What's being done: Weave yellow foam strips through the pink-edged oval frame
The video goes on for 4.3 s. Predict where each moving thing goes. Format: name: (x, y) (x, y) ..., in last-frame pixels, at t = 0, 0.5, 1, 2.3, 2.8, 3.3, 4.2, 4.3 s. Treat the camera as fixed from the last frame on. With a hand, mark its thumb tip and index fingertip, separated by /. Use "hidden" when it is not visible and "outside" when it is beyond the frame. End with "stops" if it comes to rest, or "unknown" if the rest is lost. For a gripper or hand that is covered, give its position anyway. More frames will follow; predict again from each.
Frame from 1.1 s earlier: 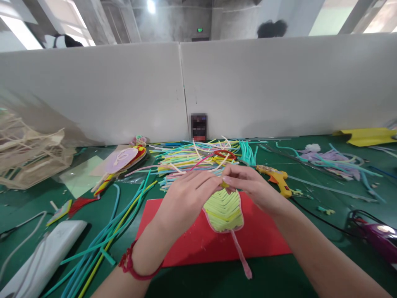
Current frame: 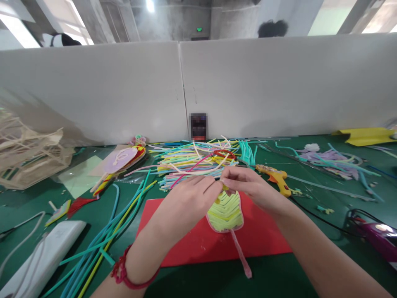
small yellow pipe-cleaner flower: (224, 187) (223, 186) (221, 185) (220, 179) (219, 177) (216, 178) (222, 178) (221, 178)
left hand: (212, 191)/(218, 193) (212, 190)/(217, 192) (208, 189)/(215, 190) (216, 179)/(218, 188) (216, 175)/(218, 185) (213, 179)/(217, 177) (219, 182)/(221, 175) (221, 183)/(221, 176)
right hand: (222, 181)/(228, 189) (221, 179)/(228, 188) (221, 179)/(227, 188) (224, 168)/(227, 184) (220, 174)/(222, 182) (220, 180)/(221, 192) (226, 177)/(227, 187) (226, 177)/(226, 188)

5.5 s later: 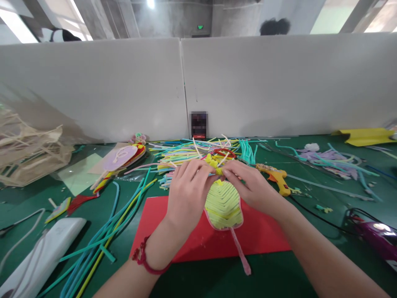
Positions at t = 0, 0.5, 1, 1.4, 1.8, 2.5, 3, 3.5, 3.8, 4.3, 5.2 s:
small yellow pipe-cleaner flower: (214, 165) (213, 163) (212, 166) (213, 179) (215, 180) (215, 180) (216, 182) (218, 181) (219, 185) stops
left hand: (217, 175)/(214, 175) (218, 172)/(218, 182) (214, 173)/(215, 182) (214, 183)/(213, 192) (214, 185)/(214, 193) (215, 187)/(214, 194) (218, 190)/(216, 198) (218, 190)/(214, 200) (223, 196)/(217, 201) (216, 191)/(214, 200) (216, 195)/(214, 203)
right hand: (224, 173)/(223, 183) (225, 173)/(222, 181) (221, 174)/(222, 184) (219, 182)/(223, 192) (217, 182)/(220, 193) (218, 186)/(222, 196) (219, 186)/(223, 198) (221, 189)/(225, 200) (222, 191)/(226, 203) (222, 189)/(224, 203) (220, 192)/(226, 204)

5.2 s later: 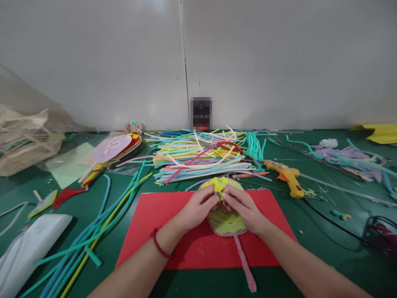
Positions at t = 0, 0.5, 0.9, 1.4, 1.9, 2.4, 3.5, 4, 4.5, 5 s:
left hand: (218, 196)/(215, 205) (223, 194)/(215, 201) (223, 194)/(217, 199) (219, 190)/(215, 196) (217, 187)/(216, 195) (214, 184)/(209, 182) (209, 185)/(208, 190) (211, 187)/(209, 194) (214, 188)/(213, 193) (214, 189)/(216, 188)
right hand: (223, 193)/(229, 207) (224, 194)/(230, 208) (224, 193)/(229, 209) (221, 194)/(224, 207) (220, 194)/(223, 205) (219, 193)/(221, 196) (221, 188)/(227, 193) (221, 187)/(220, 183) (222, 187)/(224, 191) (221, 188)/(221, 192)

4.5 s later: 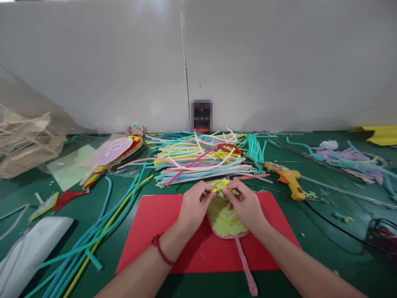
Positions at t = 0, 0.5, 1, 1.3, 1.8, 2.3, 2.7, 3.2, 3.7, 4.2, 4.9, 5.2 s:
left hand: (215, 191)/(215, 195) (216, 191)/(218, 190) (214, 189)/(215, 185) (213, 189)/(215, 187) (213, 189)/(213, 190) (213, 189)/(214, 189) (216, 191)/(215, 189) (213, 187)/(216, 183) (212, 186)/(213, 193) (215, 188)/(217, 192) (216, 188)/(215, 199) (218, 191)/(217, 193)
right hand: (223, 189)/(225, 194) (222, 190)/(222, 194) (222, 190)/(220, 188) (221, 191)/(220, 190) (222, 191)/(219, 190) (221, 191)/(220, 190) (222, 190)/(222, 191) (225, 185)/(226, 185) (224, 187)/(224, 186) (225, 187)/(219, 185) (223, 189)/(220, 189) (222, 190)/(219, 188)

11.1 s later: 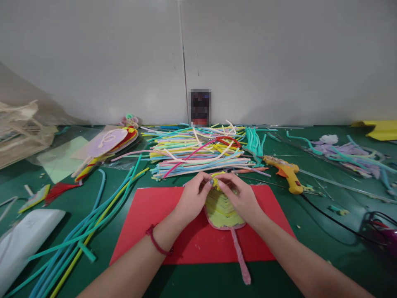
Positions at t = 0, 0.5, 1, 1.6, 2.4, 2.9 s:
left hand: (211, 182)/(213, 184) (211, 182)/(212, 190) (216, 186)/(211, 196) stops
right hand: (219, 183)/(215, 180) (220, 182)/(218, 184) (219, 184)/(217, 185) (217, 186)/(215, 184) (216, 186)/(217, 188) (216, 186)/(216, 188)

